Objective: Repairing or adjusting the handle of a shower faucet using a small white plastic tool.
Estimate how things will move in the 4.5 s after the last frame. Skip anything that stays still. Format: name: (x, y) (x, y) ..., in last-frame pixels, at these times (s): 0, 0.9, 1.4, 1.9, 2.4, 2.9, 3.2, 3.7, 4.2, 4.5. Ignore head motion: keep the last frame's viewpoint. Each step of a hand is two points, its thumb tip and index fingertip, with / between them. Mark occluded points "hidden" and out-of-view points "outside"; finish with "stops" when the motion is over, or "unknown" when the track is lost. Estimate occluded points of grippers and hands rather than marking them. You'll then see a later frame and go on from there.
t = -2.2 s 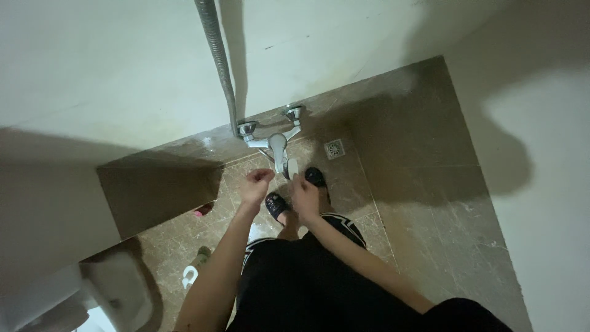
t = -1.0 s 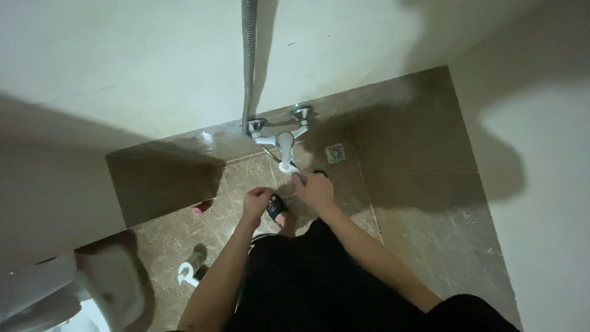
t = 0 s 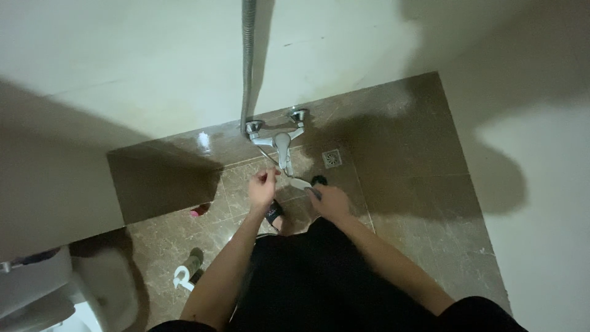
white scrub brush with blue-grey handle: (307, 187) (299, 179) (303, 178) (301, 169) (306, 161) (303, 173) (299, 176) (302, 180) (304, 170) (304, 159)
chrome faucet lever handle: (283, 150) (287, 149) (291, 143) (289, 144) (285, 146) (290, 145) (294, 145) (292, 142) stops
left hand: (272, 170)/(278, 175) (279, 158)/(282, 170) (281, 157)/(284, 164) (279, 157)/(280, 166) (275, 159)/(279, 168) (282, 159)/(286, 169) (285, 158)/(290, 165) (285, 156)/(289, 163) stops
right hand: (309, 192)/(317, 199) (301, 186)/(302, 182) (306, 184)/(309, 184) (304, 174)/(314, 177) (308, 163)/(309, 171) (303, 176)/(305, 183) (304, 178)/(305, 176) (300, 177)/(302, 182) (306, 167)/(305, 180) (304, 154)/(302, 168)

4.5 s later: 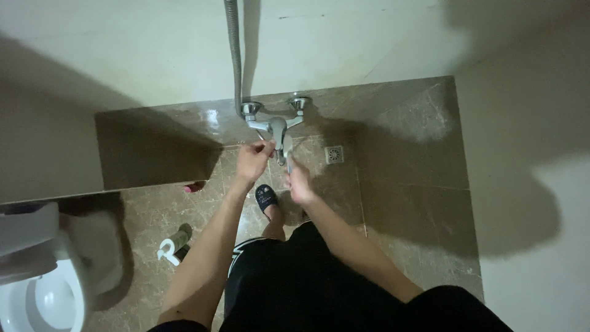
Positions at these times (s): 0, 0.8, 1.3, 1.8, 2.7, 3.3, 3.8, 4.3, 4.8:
white scrub brush with blue-grey handle: (289, 155) (287, 167) (291, 155) (286, 167) (308, 154) (314, 131) (312, 127) (324, 158) (306, 138)
chrome faucet lever handle: (277, 134) (279, 133) (278, 133) (279, 133) (285, 145) (287, 147) (289, 144) (299, 144) (298, 148)
left hand: (271, 145)/(272, 156) (272, 147)/(273, 155) (273, 145)/(276, 155) (272, 149)/(275, 155) (286, 164)/(280, 165) (287, 166)/(283, 165) (291, 163)/(283, 165) (312, 159)/(307, 165) (303, 164)/(301, 168)
right hand: (289, 149)/(286, 163) (291, 162)/(287, 177) (295, 150)/(290, 162) (280, 168)/(285, 178) (309, 159)/(305, 176) (310, 135)/(318, 150) (314, 131)/(317, 142) (328, 160)/(324, 176) (306, 142)/(318, 155)

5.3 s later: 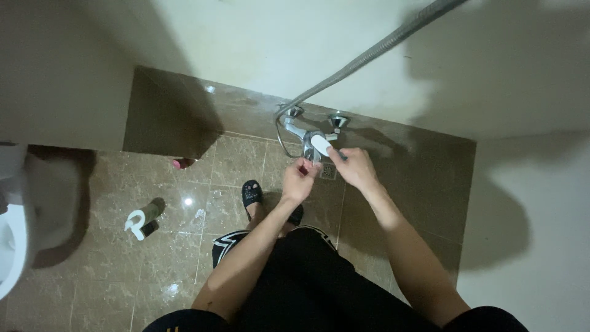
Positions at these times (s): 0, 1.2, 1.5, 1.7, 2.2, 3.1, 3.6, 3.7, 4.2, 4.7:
white scrub brush with blue-grey handle: (328, 149) (324, 160) (300, 187) (297, 189) (299, 189) (336, 131) (324, 175) (312, 191) (299, 172) (331, 194)
chrome faucet lever handle: (315, 151) (308, 143) (308, 143) (307, 144) (311, 142) (315, 141) (321, 140) (322, 142) (321, 151) (321, 151)
left hand: (318, 166)/(313, 171) (311, 162)/(307, 166) (310, 163)/(305, 164) (310, 164)/(308, 168) (318, 160)/(318, 165) (322, 158)/(320, 164) (325, 160)/(326, 164) (322, 163)/(324, 167) (284, 177)/(287, 180) (312, 184)/(310, 183)
right hand: (330, 149)/(340, 170) (328, 162)/(324, 175) (306, 181)/(302, 190) (301, 176)/(293, 186) (303, 174)/(297, 186) (335, 135)/(341, 137) (328, 175)/(324, 182) (316, 181)/(309, 189) (299, 183)/(307, 191) (333, 202)/(334, 202)

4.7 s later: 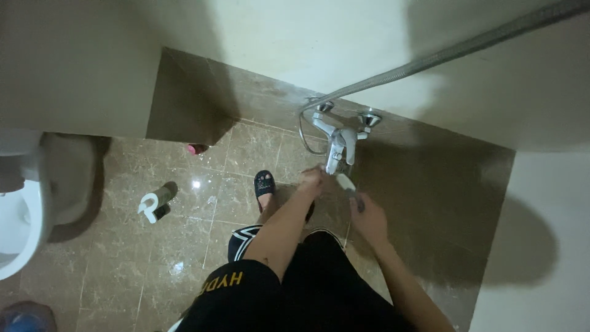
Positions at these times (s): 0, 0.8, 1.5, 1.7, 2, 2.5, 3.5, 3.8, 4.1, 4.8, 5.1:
white scrub brush with blue-grey handle: (352, 191) (307, 133) (301, 122) (301, 133) (293, 116) (292, 122) (299, 159) (302, 166) (300, 162) (293, 157) (299, 161)
left hand: (327, 181)/(324, 179) (306, 168)/(305, 172) (294, 168)/(298, 171) (293, 157)/(298, 161) (299, 151)/(305, 154) (298, 156)/(305, 161) (297, 163)/(305, 166) (298, 167)/(307, 171) (295, 162)/(305, 174) (286, 148)/(293, 156) (298, 162)/(301, 176)
right hand: (355, 198)/(355, 199) (311, 131)/(322, 130) (306, 126)/(316, 131) (307, 136)/(314, 140) (298, 125)/(307, 127) (297, 131)/(307, 130) (293, 189)/(299, 182) (293, 213)/(296, 203) (310, 243)/(314, 234) (317, 200)/(319, 198) (305, 181)/(302, 179)

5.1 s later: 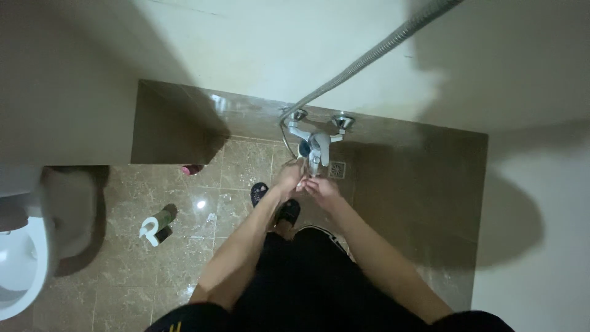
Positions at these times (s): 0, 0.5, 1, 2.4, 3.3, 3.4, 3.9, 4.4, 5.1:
white scrub brush with blue-grey handle: (303, 157) (305, 152) (306, 154) (304, 174) (307, 166) (308, 161) (306, 154) (306, 149) (306, 123)
left hand: (303, 158)/(307, 170) (304, 150)/(310, 162) (308, 162)/(312, 177) (307, 173)/(307, 186) (303, 167)/(301, 168) (305, 164)/(303, 165) (305, 157)/(302, 161) (305, 153)/(302, 160) (308, 126)/(304, 131)
right hand: (312, 178)/(310, 176) (299, 177)/(298, 170) (302, 175)/(302, 172) (318, 173)/(314, 178) (321, 177)/(319, 176) (322, 180)/(320, 179) (325, 179)/(321, 181) stops

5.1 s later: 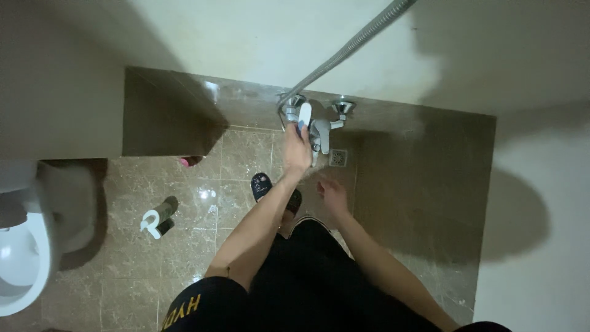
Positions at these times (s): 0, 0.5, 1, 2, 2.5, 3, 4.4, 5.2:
white scrub brush with blue-grey handle: (302, 122) (300, 148) (290, 123) (296, 158) (298, 129) (299, 157) (286, 173) (305, 158)
chrome faucet lever handle: (324, 136) (324, 136) (324, 136) (324, 136) (324, 136) (324, 136) (324, 136) (314, 124)
left hand: (304, 125)/(301, 129) (302, 153)/(299, 156) (289, 125)/(282, 133) (298, 160)/(293, 166) (300, 133)/(299, 144) (299, 162)/(299, 171) (276, 133)/(267, 145) (297, 126)/(291, 132)
right hand: (322, 179)/(319, 182) (316, 178)/(311, 177) (317, 181)/(314, 182) (313, 182)/(308, 183) (311, 179)/(306, 182) (316, 175)/(310, 179) (290, 166)/(285, 169) (306, 154)/(300, 158)

